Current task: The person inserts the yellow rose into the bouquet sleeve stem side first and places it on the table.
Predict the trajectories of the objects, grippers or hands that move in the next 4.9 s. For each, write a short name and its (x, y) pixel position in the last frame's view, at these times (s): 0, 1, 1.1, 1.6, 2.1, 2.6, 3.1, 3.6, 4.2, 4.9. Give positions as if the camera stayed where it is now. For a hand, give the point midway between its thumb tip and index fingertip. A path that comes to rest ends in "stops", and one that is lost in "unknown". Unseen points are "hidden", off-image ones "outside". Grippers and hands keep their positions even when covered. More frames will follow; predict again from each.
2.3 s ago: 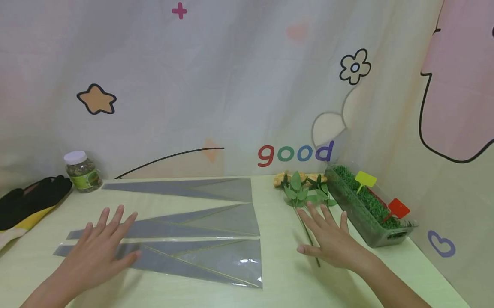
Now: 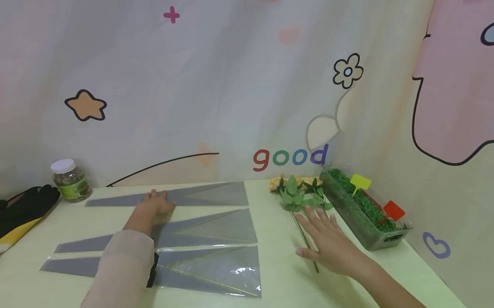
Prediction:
left hand: (177, 194) (176, 194) (176, 194) (176, 194) (177, 193) (177, 194) (208, 181) (229, 186) (229, 186) (226, 184)
right hand: (294, 224) (248, 183) (247, 187) (246, 187) (247, 188) (247, 186) (246, 186) (246, 187) (247, 186) (248, 183)

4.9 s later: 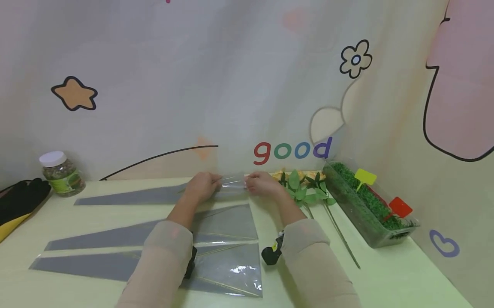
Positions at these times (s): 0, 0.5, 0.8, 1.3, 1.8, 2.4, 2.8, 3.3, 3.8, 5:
yellow rose with stem: (293, 197) (293, 197) (293, 197) (292, 202) (293, 201) (297, 175) (302, 165) (316, 157) (308, 161) (278, 166)
right hand: (249, 178) (289, 195) (298, 206) (293, 204) (295, 203) (295, 173) (301, 160) (312, 155) (309, 157) (282, 159)

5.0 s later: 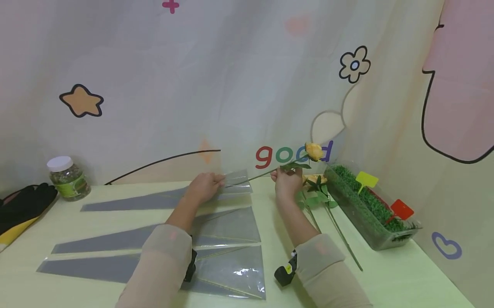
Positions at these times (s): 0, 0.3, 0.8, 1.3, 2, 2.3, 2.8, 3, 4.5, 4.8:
yellow rose with stem: (279, 169) (275, 170) (268, 172) (263, 176) (261, 176) (261, 176) (255, 178) (254, 177) (242, 179) (240, 179)
right hand: (284, 162) (279, 165) (276, 166) (270, 166) (276, 166) (277, 166) (272, 168) (272, 168) (261, 168) (260, 171)

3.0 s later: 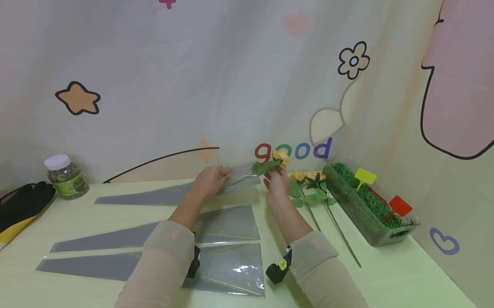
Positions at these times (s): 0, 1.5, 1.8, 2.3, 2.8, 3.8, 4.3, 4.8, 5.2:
yellow rose with stem: (252, 175) (241, 177) (239, 176) (238, 176) (237, 176) (234, 178) (231, 179) (231, 180) (228, 182)
right hand: (270, 165) (260, 165) (259, 168) (266, 165) (266, 163) (268, 162) (265, 163) (260, 165) (258, 166)

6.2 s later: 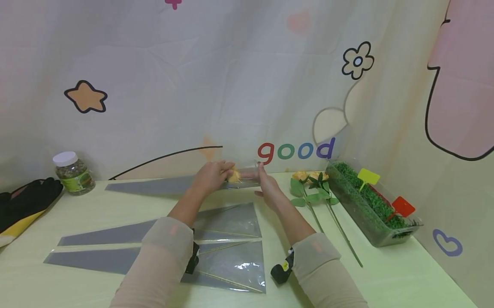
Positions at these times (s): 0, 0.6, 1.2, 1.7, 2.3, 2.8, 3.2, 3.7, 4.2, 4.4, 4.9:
clear and grey bouquet sleeve: (198, 225) (198, 225) (198, 225) (198, 225) (198, 225) (198, 225) (198, 225) (173, 229) stops
yellow rose with stem: (229, 179) (229, 180) (228, 183) (228, 185) (206, 184) stops
left hand: (238, 167) (236, 171) (235, 174) (233, 173) (218, 177) (168, 208) (158, 219) (159, 225) stops
right hand: (253, 168) (261, 167) (260, 174) (257, 182) (257, 191) (261, 208) (258, 211) (258, 212) (253, 214) (253, 215) (251, 210)

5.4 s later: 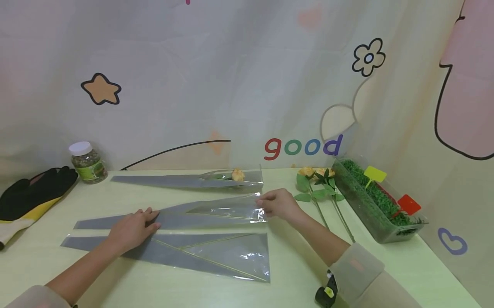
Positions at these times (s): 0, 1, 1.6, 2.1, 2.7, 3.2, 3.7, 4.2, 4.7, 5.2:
left hand: (168, 215) (168, 214) (203, 195) (236, 197) (241, 199) (241, 199) (241, 199) (242, 195) stops
right hand: (259, 200) (258, 195) (256, 195) (257, 193) (256, 192) (257, 193) (259, 193) (267, 194) (291, 191) (318, 203)

